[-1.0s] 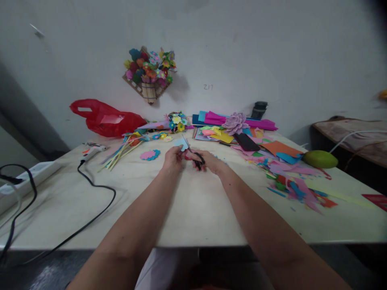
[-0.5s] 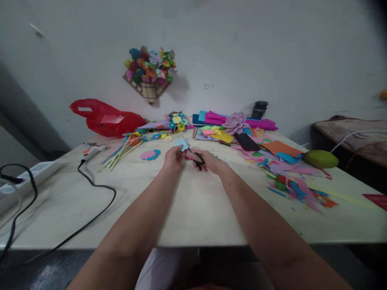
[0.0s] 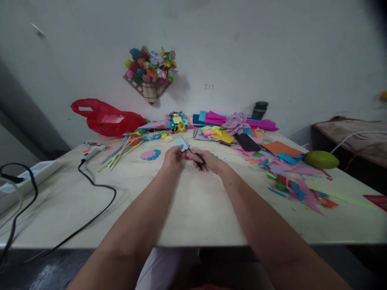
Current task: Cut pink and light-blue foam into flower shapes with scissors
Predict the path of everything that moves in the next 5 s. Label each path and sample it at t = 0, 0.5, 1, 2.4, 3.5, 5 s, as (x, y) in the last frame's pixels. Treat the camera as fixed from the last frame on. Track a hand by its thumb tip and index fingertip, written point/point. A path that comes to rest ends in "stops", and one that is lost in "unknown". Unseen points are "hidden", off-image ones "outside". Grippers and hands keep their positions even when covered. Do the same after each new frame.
black-handled scissors: (195, 154) (194, 154) (194, 155) (195, 151) (204, 146) (199, 149)
light-blue foam flower: (183, 145) (183, 145) (183, 146) (187, 145) (191, 146) (186, 143)
right hand: (189, 155)/(188, 158) (189, 157)/(187, 158) (189, 157)/(186, 157) (189, 152)/(192, 155) (194, 146)/(200, 146) (193, 149)/(196, 154)

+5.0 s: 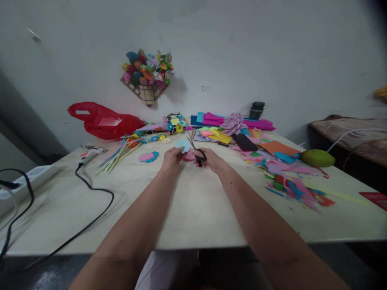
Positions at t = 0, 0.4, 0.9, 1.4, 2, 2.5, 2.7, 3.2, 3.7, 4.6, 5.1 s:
right hand: (190, 150)/(194, 156) (189, 154)/(192, 161) (187, 157)/(190, 161) (186, 155)/(187, 160) stops

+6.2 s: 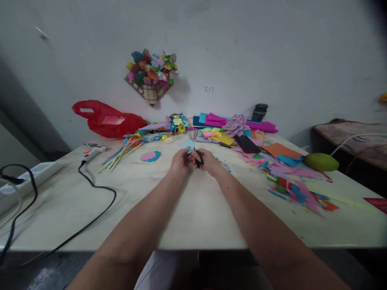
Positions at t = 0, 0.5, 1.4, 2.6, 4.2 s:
light-blue foam flower: (189, 146) (189, 146) (189, 145) (187, 146) (197, 152)
left hand: (190, 148)/(190, 152) (192, 147)/(189, 153) (192, 148)/(188, 153) (188, 148)/(184, 151) (198, 154)/(196, 157)

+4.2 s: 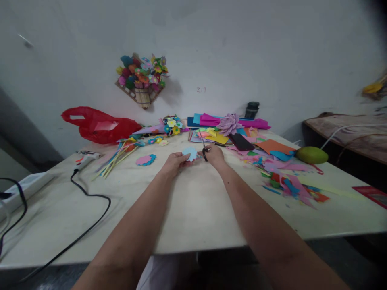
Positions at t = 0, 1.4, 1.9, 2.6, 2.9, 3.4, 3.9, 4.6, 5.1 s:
black-handled scissors: hidden (201, 159) (198, 159) (202, 153) (204, 152) (199, 150) (197, 150) (201, 152) (198, 149)
light-blue foam flower: (190, 154) (215, 150) (219, 154) stops
pink foam flower: (190, 161) (188, 156) (186, 154) (186, 154) (188, 155) (190, 158) (189, 155) (186, 154) (185, 154)
left hand: (193, 155)/(191, 158) (192, 151)/(191, 156) (188, 148)/(191, 155) (191, 155)/(187, 156) (193, 158)/(189, 159) (196, 161)/(192, 161) (193, 157)/(189, 158) (190, 155)/(186, 155) (191, 153)/(187, 153)

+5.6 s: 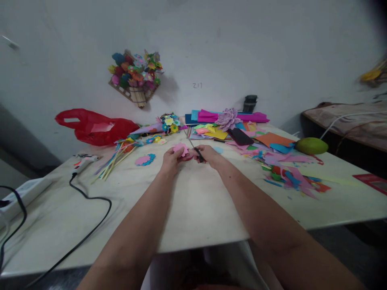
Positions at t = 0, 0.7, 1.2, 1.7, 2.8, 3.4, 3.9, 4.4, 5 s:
right hand: (187, 151)/(191, 152) (190, 157)/(195, 161) stops

